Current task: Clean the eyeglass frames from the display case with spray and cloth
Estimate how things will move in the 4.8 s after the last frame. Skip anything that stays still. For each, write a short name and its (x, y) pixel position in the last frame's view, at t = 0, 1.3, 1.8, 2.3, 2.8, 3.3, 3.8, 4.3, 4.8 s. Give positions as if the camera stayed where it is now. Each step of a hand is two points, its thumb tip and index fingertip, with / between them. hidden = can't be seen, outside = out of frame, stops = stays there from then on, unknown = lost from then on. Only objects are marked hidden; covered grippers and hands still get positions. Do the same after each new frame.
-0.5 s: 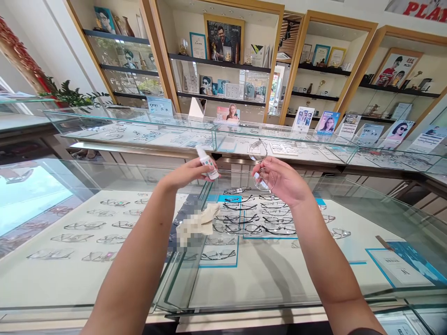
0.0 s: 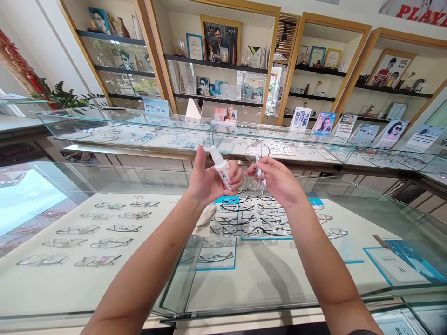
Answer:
thin metal-rimmed eyeglasses: (258, 162) (255, 162) (259, 162) (263, 166) (269, 184) (266, 189) (264, 189) (264, 191) (256, 190)
small white spray bottle: (221, 167) (239, 180) (211, 158) (174, 190) (175, 192) stops
beige cleaning cloth: (206, 217) (206, 217) (206, 217) (206, 217) (206, 217) (192, 232) (191, 221) (189, 208) (203, 215)
left hand: (208, 143)/(227, 177) (246, 166)/(241, 185) (217, 157)/(218, 164) (181, 189)/(177, 192) (182, 194)/(178, 192) (212, 220)/(211, 208) (203, 192)/(198, 199) (191, 179)/(191, 179) (202, 171)/(198, 175)
right hand: (256, 163)/(258, 168) (255, 161)/(257, 166) (257, 159)/(260, 164) (262, 162)/(264, 166) (270, 184)/(273, 189) (266, 189)/(270, 194) (264, 191)/(268, 196) (264, 192)/(268, 196) (258, 193)/(261, 196)

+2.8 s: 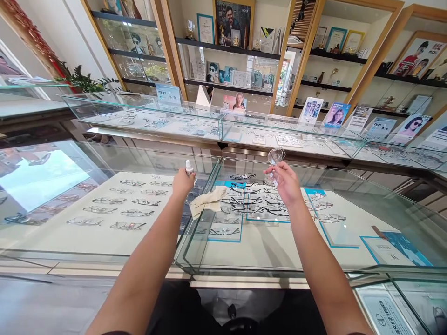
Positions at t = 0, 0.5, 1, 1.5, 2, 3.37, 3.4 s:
thin metal-rimmed eyeglasses: (275, 167) (272, 171) (270, 171) (270, 172) (263, 170) (256, 150) (256, 150)
beige cleaning cloth: (207, 201) (209, 199) (209, 190) (209, 177) (224, 178) (258, 154) (258, 154)
left hand: (195, 174)/(191, 172) (222, 197)/(221, 187) (214, 173)/(210, 179) (205, 160)/(204, 160) (216, 152)/(212, 156) (259, 141)/(253, 151) (259, 141)/(253, 151)
right hand: (275, 167)/(278, 171) (272, 171)/(274, 176) (270, 173)/(273, 178) (269, 173)/(273, 178) (264, 172)/(267, 176) (253, 152)/(256, 159) (253, 152)/(257, 159)

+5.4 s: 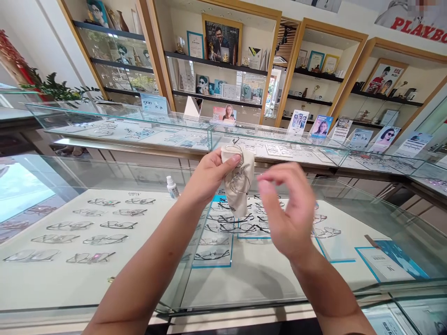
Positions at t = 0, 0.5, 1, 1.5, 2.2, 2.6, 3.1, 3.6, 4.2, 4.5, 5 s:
thin metal-rimmed eyeglasses: (237, 167) (241, 165) (238, 167) (240, 170) (242, 170) (240, 169) (246, 166) (254, 159) stops
beige cleaning cloth: (238, 179) (242, 171) (236, 182) (239, 179) (239, 178) (235, 179) (241, 178) (249, 197) (249, 195) stops
left hand: (245, 157)/(242, 157) (245, 162)/(246, 156) (241, 161)/(238, 165) (243, 174)/(243, 165) (241, 167)/(243, 164) (243, 160)/(242, 168) (234, 152)/(237, 163) (249, 166)/(252, 183) (256, 168)/(253, 182) (261, 175)/(255, 182) (259, 185)/(258, 182)
right hand: (256, 183)/(248, 180) (243, 170)/(242, 176) (236, 179)/(237, 185) (243, 174)/(243, 181) (247, 171)/(246, 177) (239, 177)/(238, 182) (252, 166)/(251, 169) (259, 160)/(257, 162) (254, 162)/(253, 165) (253, 163)/(252, 167) (257, 162)/(255, 165)

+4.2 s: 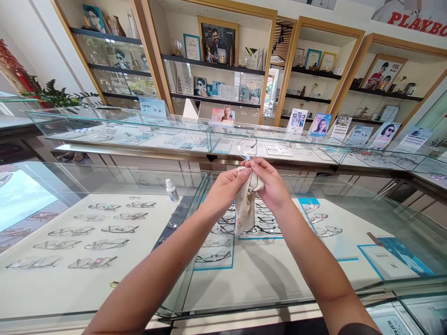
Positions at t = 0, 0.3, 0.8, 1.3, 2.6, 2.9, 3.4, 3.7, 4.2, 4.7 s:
thin metal-rimmed eyeglasses: (247, 158) (247, 159) (250, 160) (250, 160) (251, 160) (251, 160) (251, 159) (253, 160) (252, 161) (265, 163)
beige cleaning cloth: (247, 196) (247, 196) (248, 194) (242, 194) (245, 195) (240, 193) (241, 187) (243, 195) (236, 195) (224, 185)
left hand: (253, 168)/(251, 183) (258, 176)/(253, 183) (256, 186)/(255, 183) (251, 167)/(247, 182) (258, 177)/(254, 177) (247, 165)/(245, 180) (252, 169)/(250, 175) (249, 169)/(248, 180) (245, 164)/(246, 181) (223, 151)/(220, 171)
right hand: (251, 163)/(251, 166) (250, 164)/(250, 168) (254, 162)/(252, 165) (250, 163)/(248, 166) (254, 161)/(251, 164) (251, 162)/(249, 165) (250, 163)/(249, 167) (254, 161)/(252, 165) (248, 164)/(248, 170) (274, 152)/(272, 159)

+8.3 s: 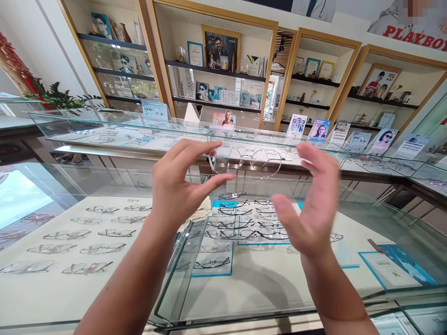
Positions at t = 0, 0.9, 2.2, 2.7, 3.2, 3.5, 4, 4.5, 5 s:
left hand: (235, 174)/(224, 145) (240, 167)/(221, 148) (237, 164)/(221, 151) (238, 165)/(216, 154) (239, 166)/(219, 153) (239, 166)/(219, 152) (238, 165)/(221, 152) (238, 166)/(217, 151) (235, 166)/(218, 150)

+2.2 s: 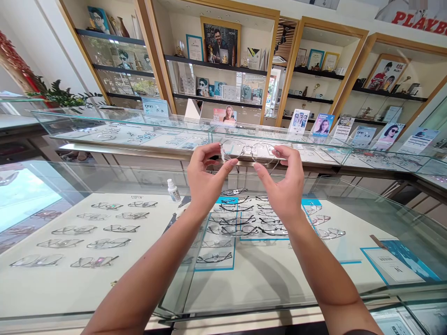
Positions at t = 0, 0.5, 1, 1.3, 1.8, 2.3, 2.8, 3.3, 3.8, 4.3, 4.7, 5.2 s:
thin metal-rimmed eyeglasses: (249, 154) (243, 153) (243, 152) (243, 152) (247, 153) (244, 152) (244, 152) (242, 152) (242, 153) (239, 153) (239, 155) (241, 157)
left hand: (237, 160)/(220, 147) (237, 161)/(215, 149) (239, 162)/(218, 148) (239, 162)/(217, 147) (237, 161)/(220, 147) (238, 162)/(216, 147) (235, 162)/(217, 145) (237, 164)/(215, 149) (236, 161)/(217, 146) (233, 163)/(209, 145) (233, 161)/(213, 144) (234, 163)/(218, 145)
right hand: (258, 165)/(273, 149) (257, 164)/(266, 147) (257, 165)/(265, 149) (258, 165)/(265, 150) (258, 165)/(269, 150) (258, 165)/(267, 149) (257, 165)/(266, 150) (256, 164)/(264, 150) (253, 166)/(262, 153) (270, 157)/(268, 151) (268, 156)/(266, 154) (266, 158)/(264, 157)

